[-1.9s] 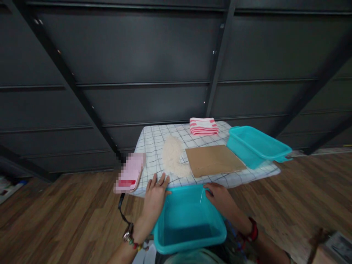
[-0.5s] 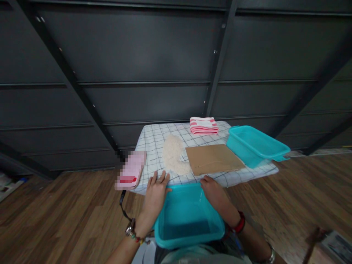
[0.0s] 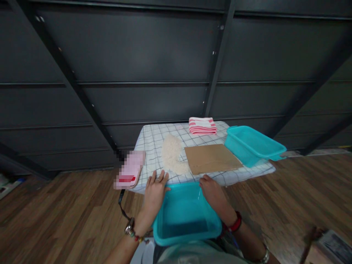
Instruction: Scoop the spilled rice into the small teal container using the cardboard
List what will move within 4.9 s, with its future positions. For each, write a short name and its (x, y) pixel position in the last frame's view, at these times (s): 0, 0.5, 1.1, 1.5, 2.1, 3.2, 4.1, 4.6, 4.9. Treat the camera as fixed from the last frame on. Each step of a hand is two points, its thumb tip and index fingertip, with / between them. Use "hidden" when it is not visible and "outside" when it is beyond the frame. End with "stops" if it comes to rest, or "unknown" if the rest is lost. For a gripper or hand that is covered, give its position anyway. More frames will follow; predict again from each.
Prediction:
brown cardboard sheet: (212, 158) (212, 158) (212, 158) (212, 157) (214, 150) (214, 147) (210, 161) (210, 164) (219, 159)
right hand: (204, 183)/(199, 186) (190, 186)/(184, 177) (189, 188)/(182, 176) (206, 175)/(197, 166) (217, 156)/(212, 153) (219, 151)/(212, 151) (215, 167)/(203, 165) (224, 171)/(206, 168) (227, 166)/(212, 162)

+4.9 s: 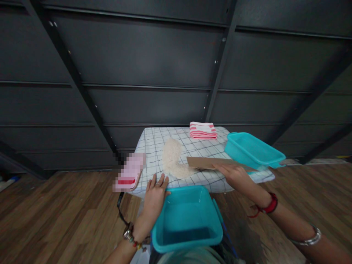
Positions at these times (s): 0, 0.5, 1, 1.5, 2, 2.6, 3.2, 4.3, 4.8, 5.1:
brown cardboard sheet: (219, 164) (213, 176) (220, 170) (218, 186) (222, 191) (223, 192) (215, 172) (202, 150) (199, 152) (203, 155)
right hand: (228, 172)/(212, 167) (223, 185)/(206, 181) (231, 177)/(215, 173) (229, 192)/(214, 192) (241, 198)/(221, 195) (237, 200)/(221, 199) (219, 176)/(208, 175) (207, 153)/(196, 149) (204, 155)/(193, 154) (214, 157)/(201, 154)

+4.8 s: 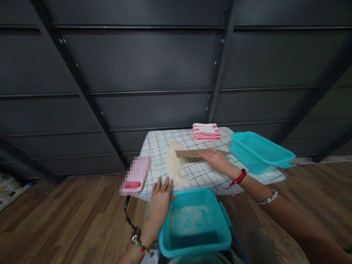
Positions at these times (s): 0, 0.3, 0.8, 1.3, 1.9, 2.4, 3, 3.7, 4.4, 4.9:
brown cardboard sheet: (202, 153) (207, 156) (209, 160) (211, 160) (214, 160) (216, 165) (221, 177) (225, 179) (208, 166) (208, 166)
right hand: (208, 156)/(197, 155) (219, 158)/(205, 156) (219, 162)/(205, 160) (218, 164)/(205, 163) (221, 163)/(207, 162) (223, 165)/(210, 164) (227, 179)/(215, 181) (242, 187)/(225, 186) (214, 167)/(203, 167) (215, 167)/(203, 169)

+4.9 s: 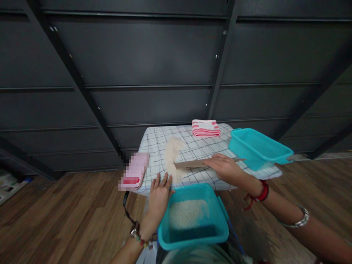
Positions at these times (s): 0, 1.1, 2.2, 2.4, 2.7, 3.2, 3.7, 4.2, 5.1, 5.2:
brown cardboard sheet: (207, 163) (214, 173) (210, 147) (205, 140) (204, 146) (196, 142) (201, 143) (204, 151) (205, 154) (205, 156)
right hand: (214, 164)/(203, 165) (225, 173)/(211, 177) (213, 148)/(203, 146) (205, 142)/(200, 140) (206, 146)/(200, 145) (196, 141)/(191, 141) (206, 144)/(197, 143) (210, 151)/(199, 151) (211, 155)/(198, 154) (212, 158)/(198, 156)

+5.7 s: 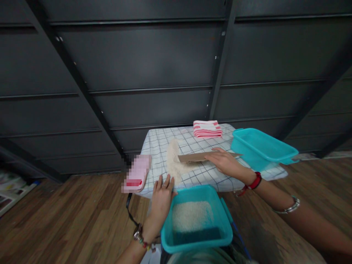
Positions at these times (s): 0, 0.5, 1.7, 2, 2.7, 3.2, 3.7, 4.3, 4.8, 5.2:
brown cardboard sheet: (207, 156) (211, 153) (225, 165) (229, 164) (225, 176) (229, 179) (224, 162) (214, 158) (214, 169) (219, 184)
right hand: (215, 159)/(203, 160) (216, 154)/(204, 153) (234, 167)/(218, 165) (236, 167)/(220, 165) (233, 179)/(219, 181) (244, 186)/(230, 185) (230, 165)/(217, 164) (225, 161)/(209, 160) (226, 171)/(211, 173) (233, 184)/(221, 189)

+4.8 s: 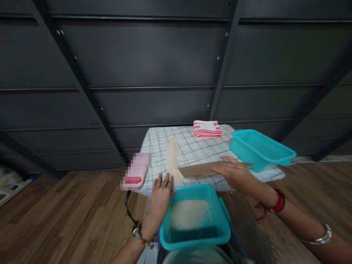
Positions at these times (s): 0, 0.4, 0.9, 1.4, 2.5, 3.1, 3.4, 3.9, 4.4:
brown cardboard sheet: (213, 169) (219, 183) (226, 164) (227, 185) (225, 197) (221, 191) (221, 192) (223, 192) (222, 187)
right hand: (225, 171)/(211, 173) (232, 184)/(220, 189) (236, 167)/(220, 166) (243, 183)/(227, 185) (240, 201)/(226, 202) (234, 199)/(221, 199) (232, 199)/(220, 199) (237, 199)/(224, 199) (234, 190)/(222, 190)

